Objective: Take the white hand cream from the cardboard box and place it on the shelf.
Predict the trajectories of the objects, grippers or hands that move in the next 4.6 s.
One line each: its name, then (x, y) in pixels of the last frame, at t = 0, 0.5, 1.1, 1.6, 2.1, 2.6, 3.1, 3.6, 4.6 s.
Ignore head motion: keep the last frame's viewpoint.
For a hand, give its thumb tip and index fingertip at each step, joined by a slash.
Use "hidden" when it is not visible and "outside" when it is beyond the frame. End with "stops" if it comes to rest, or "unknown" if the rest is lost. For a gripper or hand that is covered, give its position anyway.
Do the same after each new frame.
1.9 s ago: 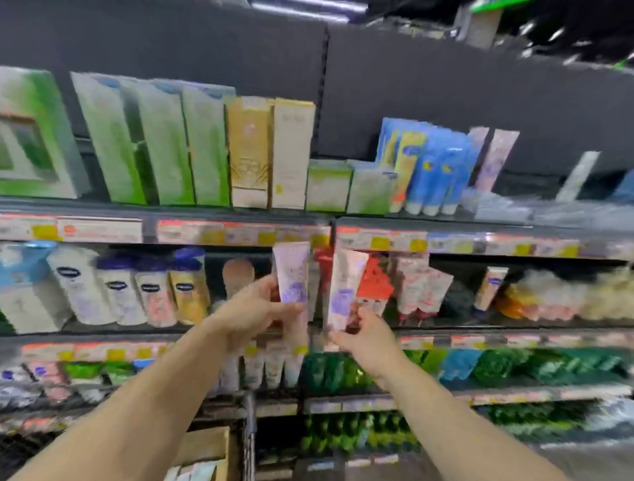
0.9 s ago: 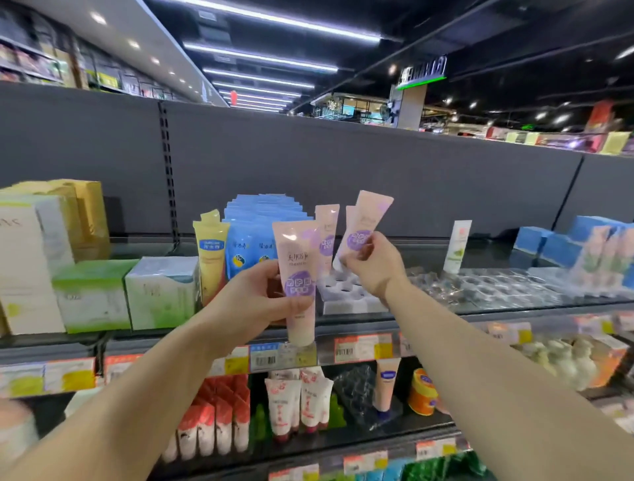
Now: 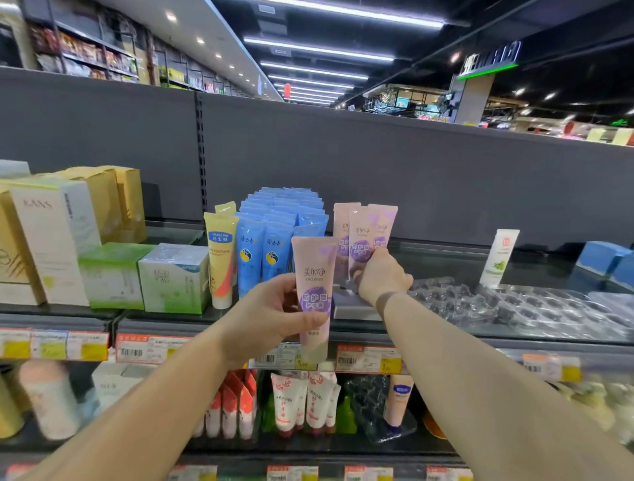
pink hand cream tube with purple label: (315, 296) (349, 262) (352, 240) stops
left hand: (324, 317)/(326, 294) (365, 279)/(359, 261) (349, 320)/(354, 308) (347, 316)/(353, 302) (314, 315)/(313, 302) outside outside outside outside
right hand: (357, 265)/(368, 260) (359, 314)/(353, 283) (352, 264)/(357, 253) (345, 270)/(351, 265) (345, 287)/(346, 291) outside outside outside outside

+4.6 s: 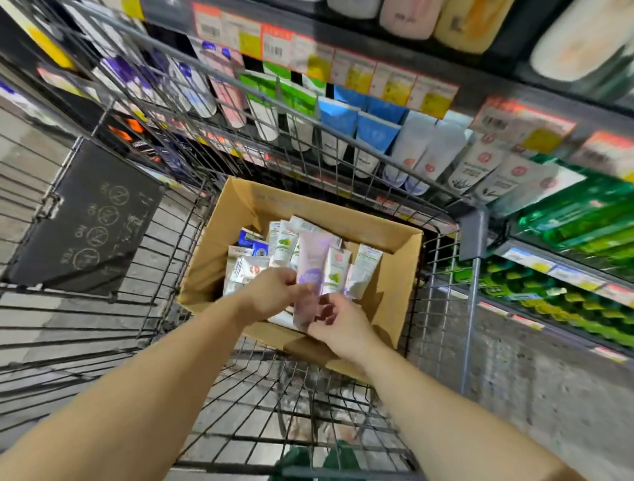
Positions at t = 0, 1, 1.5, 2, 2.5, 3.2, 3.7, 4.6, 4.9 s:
pink hand cream tube with purple label: (310, 278) (474, 123) hidden hidden hidden hidden hidden hidden hidden
left hand: (317, 282)/(305, 297) (475, 153)/(433, 166) unknown
right hand: (310, 323)/(317, 309) (450, 313)/(468, 273) unknown

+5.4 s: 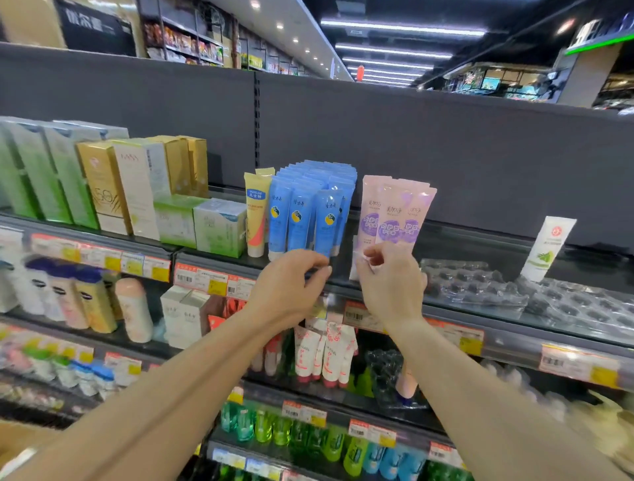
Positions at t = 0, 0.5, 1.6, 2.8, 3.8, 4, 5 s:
pink hand cream tube with purple label: hidden hidden outside outside outside outside (271, 287)
pink hand cream tube with purple label: hidden hidden outside outside (18, 476) (35, 423) (392, 301)
left hand: (330, 264)/(333, 256) (77, 335)/(72, 296) outside outside outside outside (278, 298)/(289, 301)
right hand: (363, 251)/(369, 254) (97, 332)/(118, 301) (4, 465)/(27, 462) outside outside outside/(27, 449) (346, 336)/(365, 327)

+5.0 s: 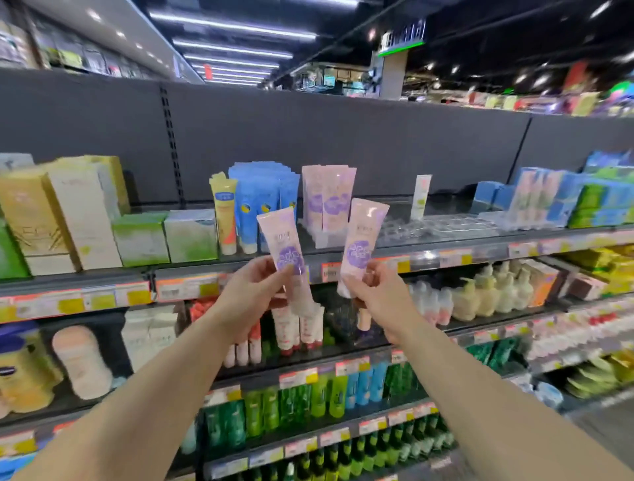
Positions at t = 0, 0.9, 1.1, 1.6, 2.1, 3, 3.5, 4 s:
pink hand cream tube with purple label: (288, 259) (295, 220) (300, 225) (314, 216) (375, 180) (354, 200) (354, 200) hidden
pink hand cream tube with purple label: (360, 248) (329, 202) (320, 205) (323, 203) (323, 203) (323, 203) (323, 203) hidden
left hand: (295, 266)/(298, 269) (298, 226)/(297, 225) (301, 233)/(301, 230) (314, 221)/(314, 216) (334, 238)/(334, 234) (330, 241)/(326, 230) (166, 321)/(150, 323) outside
right hand: (343, 279)/(350, 270) (324, 220)/(336, 218) (323, 221)/(337, 215) (337, 217)/(331, 213) (362, 200)/(367, 191) (353, 210)/(356, 211) (183, 304)/(189, 310) outside

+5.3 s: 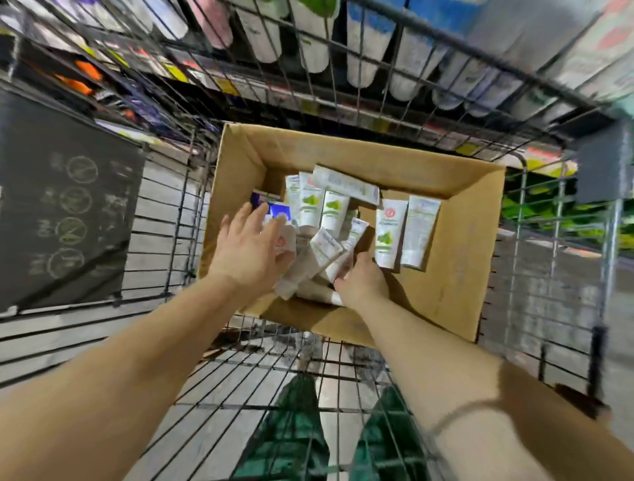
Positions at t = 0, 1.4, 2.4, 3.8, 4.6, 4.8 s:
pink hand cream tube with purple label: hidden (611, 184) (511, 199) hidden hidden hidden
left hand: (292, 247)/(280, 212) (365, 237)/(342, 224) (369, 241)/(372, 230) unknown
right hand: (339, 278)/(353, 269) (535, 253)/(551, 216) (448, 257)/(442, 223) unknown

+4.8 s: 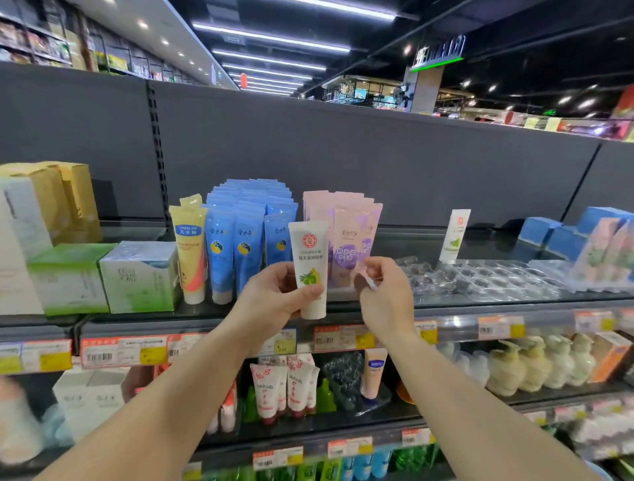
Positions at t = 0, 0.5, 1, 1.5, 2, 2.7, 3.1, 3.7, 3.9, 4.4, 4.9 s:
white hand cream tube with green leaf print: (311, 269) (534, 283) (583, 255) (477, 237) (464, 242) (495, 249) (495, 249) hidden hidden hidden hidden
left hand: (320, 286)/(315, 271) (522, 293)/(515, 283) (518, 298)/(507, 288) (510, 296)/(491, 289) (510, 299)/(491, 289) (511, 289)/(488, 281) (430, 367)/(393, 338) unknown
right hand: (356, 274)/(359, 262) (502, 317)/(499, 292) (548, 278)/(550, 263) (457, 256)/(461, 248) (452, 262)/(449, 253) (487, 274)/(481, 269) (438, 347)/(430, 347) unknown

